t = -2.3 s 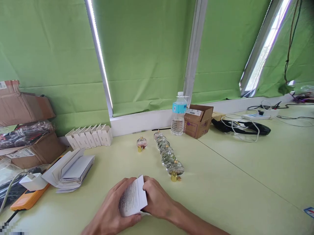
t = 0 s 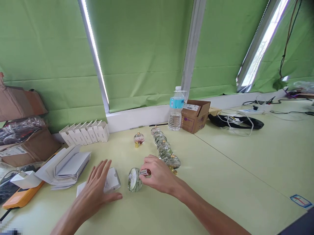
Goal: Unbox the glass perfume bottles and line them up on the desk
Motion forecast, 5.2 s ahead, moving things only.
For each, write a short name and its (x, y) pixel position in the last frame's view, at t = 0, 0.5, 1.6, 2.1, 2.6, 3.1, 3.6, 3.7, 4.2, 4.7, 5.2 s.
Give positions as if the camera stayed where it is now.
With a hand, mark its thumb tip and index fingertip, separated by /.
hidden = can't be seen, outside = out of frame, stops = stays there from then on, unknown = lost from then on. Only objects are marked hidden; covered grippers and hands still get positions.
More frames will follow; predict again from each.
white printed perfume box: (102, 183) (94, 191) stops
round glass perfume bottle: (135, 180) (133, 192) (130, 186) (128, 186) (129, 187) (130, 189) (130, 189) (129, 190) (130, 189) (134, 186) (131, 167)
silver perfume cap: (145, 172) (143, 179) (144, 173) hidden hidden hidden hidden hidden hidden (156, 177) (156, 177)
left hand: (119, 191)/(113, 162) (139, 204)/(138, 176) (131, 194)/(133, 173) (134, 187)/(134, 182) (136, 189)/(136, 187) (137, 190)/(138, 184) (137, 191)/(137, 187) (138, 191)/(136, 188) (138, 191)/(138, 186) (137, 189)/(135, 177) (132, 170)/(131, 160)
right hand: (144, 174)/(148, 179) (141, 185)/(138, 182) (147, 176)/(143, 175) (135, 175)/(130, 169) (130, 179)/(129, 179) (129, 179)/(130, 181) (130, 180)/(130, 184) (130, 180)/(131, 185) (131, 176)/(131, 182) (149, 162)/(150, 171) (158, 169)/(154, 173)

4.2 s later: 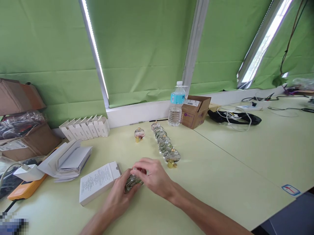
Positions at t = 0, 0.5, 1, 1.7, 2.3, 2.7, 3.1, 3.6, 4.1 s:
round glass perfume bottle: (132, 181) (136, 178) (134, 160) (141, 140) stops
silver perfume cap: hidden (160, 168) (160, 168) (160, 168) (160, 168) (153, 171) (138, 148) stops
left hand: (140, 183)/(140, 178) (139, 181)/(137, 170) (133, 163)/(132, 154) (141, 142)/(135, 132) (145, 167)/(147, 159) (145, 178)/(144, 177) (139, 151)/(137, 149) (138, 149)/(136, 152) (138, 151)/(137, 153)
right hand: (134, 168)/(134, 174) (151, 156)/(151, 164) (159, 162)/(155, 166) (158, 168)/(153, 168) (158, 167)/(151, 163) (155, 168)/(150, 166) (154, 165)/(149, 166) (149, 158)/(145, 157) (146, 152)/(144, 150)

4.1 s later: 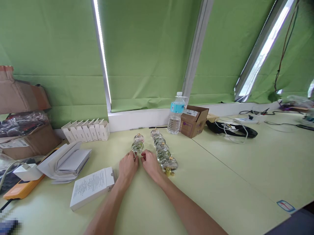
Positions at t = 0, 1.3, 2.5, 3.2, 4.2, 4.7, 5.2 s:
white printed perfume box: (92, 187) (108, 175) (119, 177) (114, 183) stops
white cardboard insert: hidden hidden (137, 144) (126, 164) (124, 159) (123, 160) (120, 165)
left hand: (136, 157)/(135, 159) (108, 184)/(106, 162) (122, 177)/(112, 157) (109, 169)/(114, 164) (75, 165)/(75, 161) (74, 165)/(73, 160) (68, 161)/(67, 161)
right hand: (144, 158)/(142, 156) (132, 162)/(131, 167) (149, 142)/(148, 147) (141, 146)/(138, 157) (132, 158)/(131, 154) (132, 160)/(130, 156) (128, 163)/(127, 159)

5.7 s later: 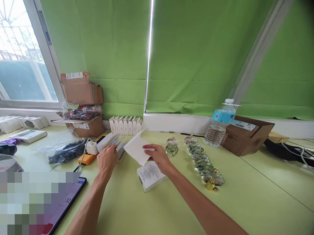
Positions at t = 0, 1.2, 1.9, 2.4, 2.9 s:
white printed perfume box: (152, 175) (152, 175) (152, 175) (152, 175) (142, 151)
white cardboard insert: (138, 148) (120, 144) (119, 149) stops
left hand: (114, 149)/(118, 148) (112, 144)/(111, 143) (111, 143)/(108, 140) (145, 161)/(140, 155) (144, 159)/(141, 153)
right hand: (146, 151)/(144, 147) (122, 150)/(124, 142) (130, 152)/(129, 143) (151, 171)/(160, 169) (144, 150)/(148, 149)

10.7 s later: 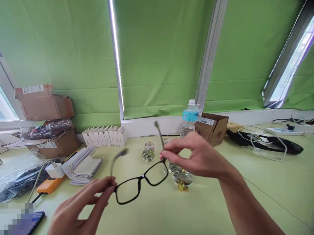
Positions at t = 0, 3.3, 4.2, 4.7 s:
black-framed eyeglasses: (142, 178) outside hidden hidden
white printed perfume box: (122, 136) (122, 136) (126, 136) (129, 162)
right hand: (164, 158)/(163, 162) (134, 198)/(138, 206) unknown

